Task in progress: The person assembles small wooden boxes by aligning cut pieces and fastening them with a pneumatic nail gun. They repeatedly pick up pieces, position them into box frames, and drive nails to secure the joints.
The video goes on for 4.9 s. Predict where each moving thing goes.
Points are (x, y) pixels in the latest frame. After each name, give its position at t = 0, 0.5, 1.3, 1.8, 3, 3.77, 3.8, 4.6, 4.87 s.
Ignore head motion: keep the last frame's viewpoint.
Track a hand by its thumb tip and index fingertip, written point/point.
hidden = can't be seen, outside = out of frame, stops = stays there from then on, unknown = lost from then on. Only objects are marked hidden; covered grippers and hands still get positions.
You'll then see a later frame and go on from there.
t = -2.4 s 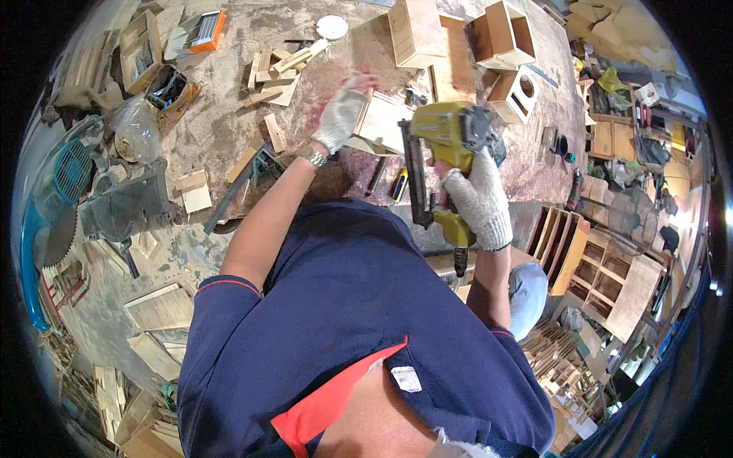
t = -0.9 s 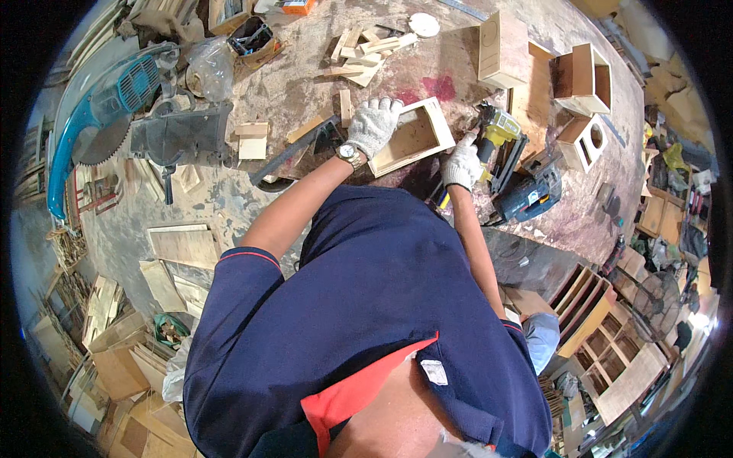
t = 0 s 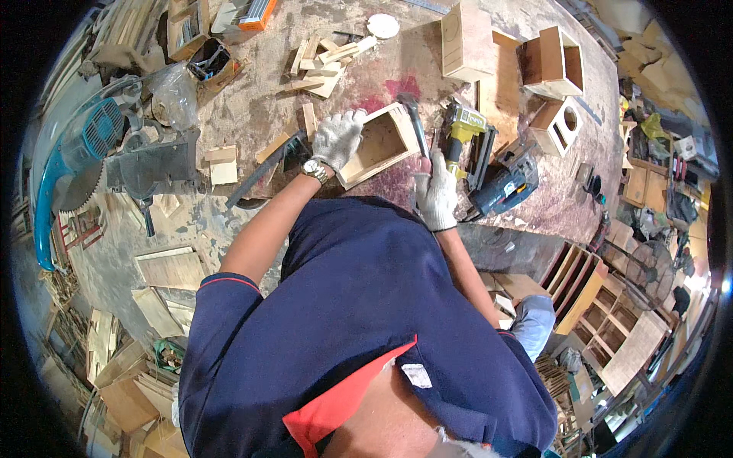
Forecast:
small wooden box with framed opening: (378, 145) (376, 145) (384, 112) (382, 113) (373, 109) (371, 112) (371, 112) (370, 106) (366, 107)
dark-handled claw hammer: (417, 128) (419, 137) (412, 81) stops
small rectangular plywood piece: (221, 153) (221, 153) (221, 153) (220, 153) (388, 149) stops
left hand: (356, 130)/(359, 117) (360, 128)/(358, 119) (355, 122)/(350, 114) (220, 160)/(214, 147) (385, 153)/(384, 140) (376, 157)/(380, 145) (376, 157)/(380, 145) (377, 155)/(379, 141) (374, 158)/(376, 138)
right hand: (422, 159)/(426, 157) (424, 167)/(426, 169) (398, 143)/(407, 140) (416, 146)/(420, 142) (401, 143)/(401, 146) (398, 149)/(402, 147) (398, 148)/(402, 147) (397, 151)/(399, 149) (417, 142)/(425, 139)

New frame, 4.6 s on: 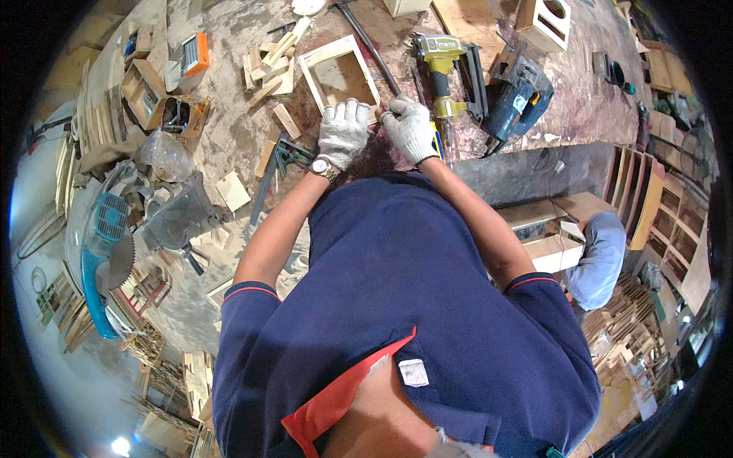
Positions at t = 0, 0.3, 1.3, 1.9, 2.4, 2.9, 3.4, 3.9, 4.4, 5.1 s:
yellow pneumatic nail gun: (443, 66) (443, 66) (449, 113) (405, 122) (407, 125) (462, 106) (449, 144) (431, 148) (428, 150) (459, 155)
small wooden box with framed opening: (340, 79) (339, 82) (354, 99) (375, 73) (374, 72) (341, 101) (351, 111) stops
left hand: (367, 122)/(362, 108) (367, 126)/(358, 106) (378, 138)/(357, 122) (388, 133)/(376, 117) (387, 133)/(377, 116) (395, 109)/(372, 115) (393, 107)/(373, 98) (397, 108)/(378, 100) (396, 107)/(379, 101) (384, 139)/(366, 88)
right hand: (381, 110)/(383, 108) (398, 93)/(407, 87) (448, 132)/(449, 102) (416, 141)/(414, 111) (418, 146)/(419, 119) (458, 120)/(465, 100) (448, 165)/(462, 134) (433, 173)/(444, 142) (430, 174)/(447, 145) (449, 176)/(474, 150)

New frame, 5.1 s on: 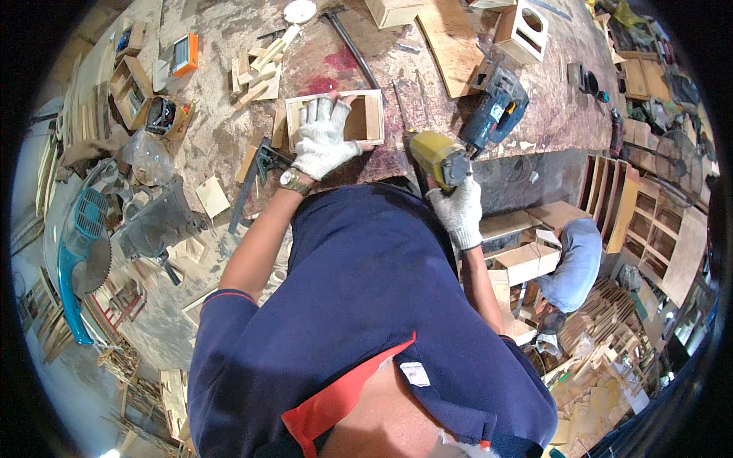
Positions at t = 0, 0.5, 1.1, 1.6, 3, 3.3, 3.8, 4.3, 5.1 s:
yellow pneumatic nail gun: (439, 160) (461, 156) (447, 129) (437, 104) (436, 70) (438, 66) (463, 69) (410, 86) (397, 139)
small wooden box with framed opening: (334, 120) (351, 139) (357, 130) (363, 126) (371, 101) (371, 98) (370, 91) (340, 94) (532, 96)
left hand: (365, 147)/(349, 95) (363, 154)/(349, 105) (363, 123)/(338, 116) (358, 130)/(344, 122) (368, 137)/(367, 120) (367, 132)/(364, 115) (360, 131)/(358, 116) (334, 148)/(328, 125) (429, 121)/(448, 96)
right hand: (429, 181)/(453, 156) (448, 172)/(461, 160) (414, 139)/(431, 111) (390, 109)/(402, 79) (393, 94)/(390, 65) (397, 100)/(390, 69) (430, 81)/(435, 67) (409, 100)/(424, 81) (558, 135)/(554, 128)

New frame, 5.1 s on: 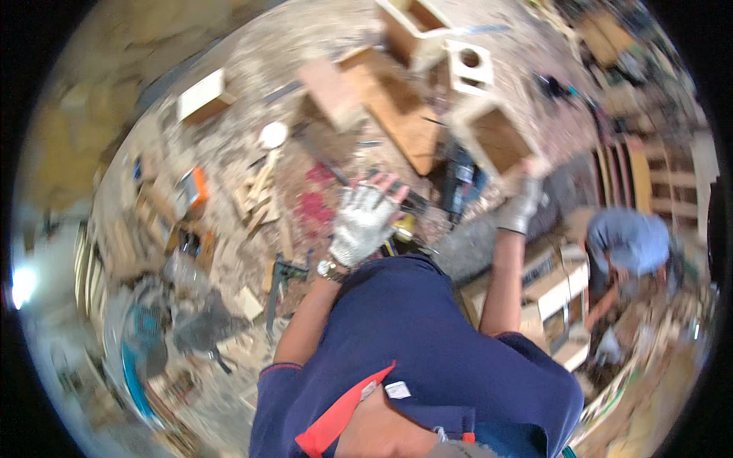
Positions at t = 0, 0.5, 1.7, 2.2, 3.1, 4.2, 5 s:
yellow pneumatic nail gun: (407, 218) (407, 218) (382, 175) (375, 174) stops
small wooden box with framed opening: (495, 137) (522, 131) (515, 126) stops
three-sided plywood box frame: (205, 97) (205, 97) (294, 189) (326, 195) (323, 190) stops
pale square plywood panel: (266, 211) (266, 211) (266, 211) (266, 211) (277, 231) (345, 221) (341, 223)
left hand: (397, 214)/(403, 187) (317, 203)/(302, 184) (304, 233)/(283, 223) (343, 241)/(331, 226) (265, 237)/(278, 239) (334, 233)/(323, 202) (321, 231)/(319, 204)
right hand: (528, 167)/(523, 161) (532, 145)/(526, 152) (368, 192)/(384, 178) (342, 204)/(341, 200) (402, 207)/(399, 206) (359, 215)/(356, 202) (354, 212)/(349, 202)

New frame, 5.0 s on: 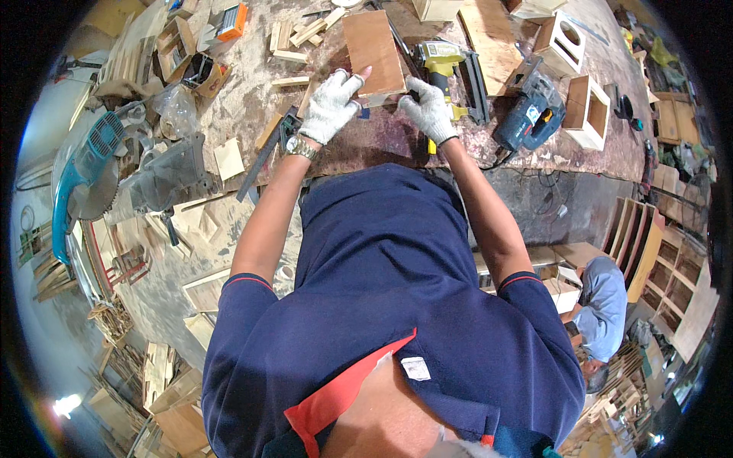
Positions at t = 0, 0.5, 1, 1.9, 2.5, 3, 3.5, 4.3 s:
yellow pneumatic nail gun: (444, 69) (444, 69) (444, 69) (444, 69) (444, 69) (444, 69) (446, 67) (430, 94)
three-sided plywood box frame: (373, 56) (374, 56) (375, 54) (376, 54) (376, 54) (377, 56) (381, 58) (389, 61)
left hand: (355, 101)/(370, 67) (392, 117)/(336, 93) (402, 98)/(356, 96) (402, 97)/(344, 94) (404, 96)/(343, 95) (407, 100)/(356, 97) (412, 100)/(367, 103) (417, 101)/(371, 91)
right hand: (399, 99)/(399, 88) (392, 98)/(392, 88) (395, 99)/(396, 90) (396, 102)/(396, 93) (395, 102)/(399, 94) (418, 96)/(421, 92) (439, 92)/(462, 74) (440, 111)/(447, 89)

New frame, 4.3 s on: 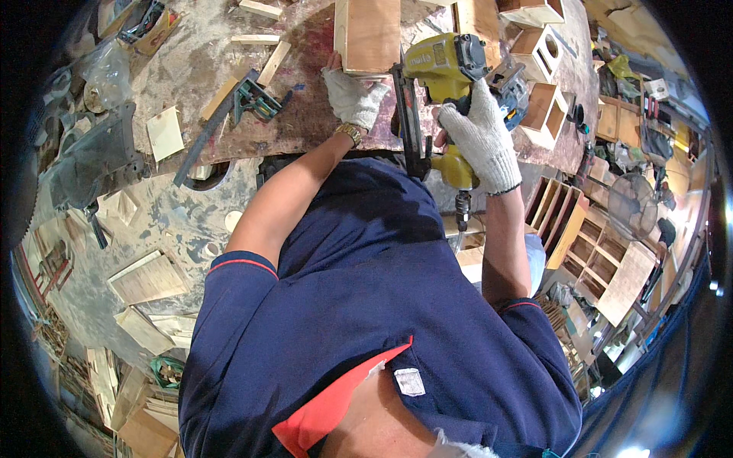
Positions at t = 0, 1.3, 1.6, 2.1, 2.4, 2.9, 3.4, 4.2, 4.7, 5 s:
yellow pneumatic nail gun: (442, 92) (420, 88) (446, 86) (431, 81) (445, 92) (445, 92) (445, 92) (439, 88) (456, 82) (465, 74)
three-sided plywood box frame: (369, 32) (370, 35) (369, 29) (358, 38) (368, 21) (361, 21) (357, 19) (353, 22) (357, 27) (362, 26)
pale square plywood panel: hidden hidden hidden (340, 75) (355, 71) (367, 70) (364, 67) (363, 67) (371, 67) hidden
left hand: (389, 78)/(339, 60) (380, 79)/(338, 59) (386, 80)/(339, 56) (323, 55)/(348, 58) (331, 62)/(383, 65) (336, 77)/(359, 24) (336, 64)/(401, 39) (327, 58)/(392, 38) (333, 60)/(394, 40) (341, 64)/(398, 42)
right hand: (442, 108)/(449, 84) (416, 106)/(427, 84) (442, 100)/(453, 76) (410, 93)/(437, 70) (374, 50)/(390, 42) (383, 49)/(391, 33) (342, 82)/(397, 52) (402, 101)/(431, 90) (435, 97)/(455, 88) (457, 90)/(462, 75)

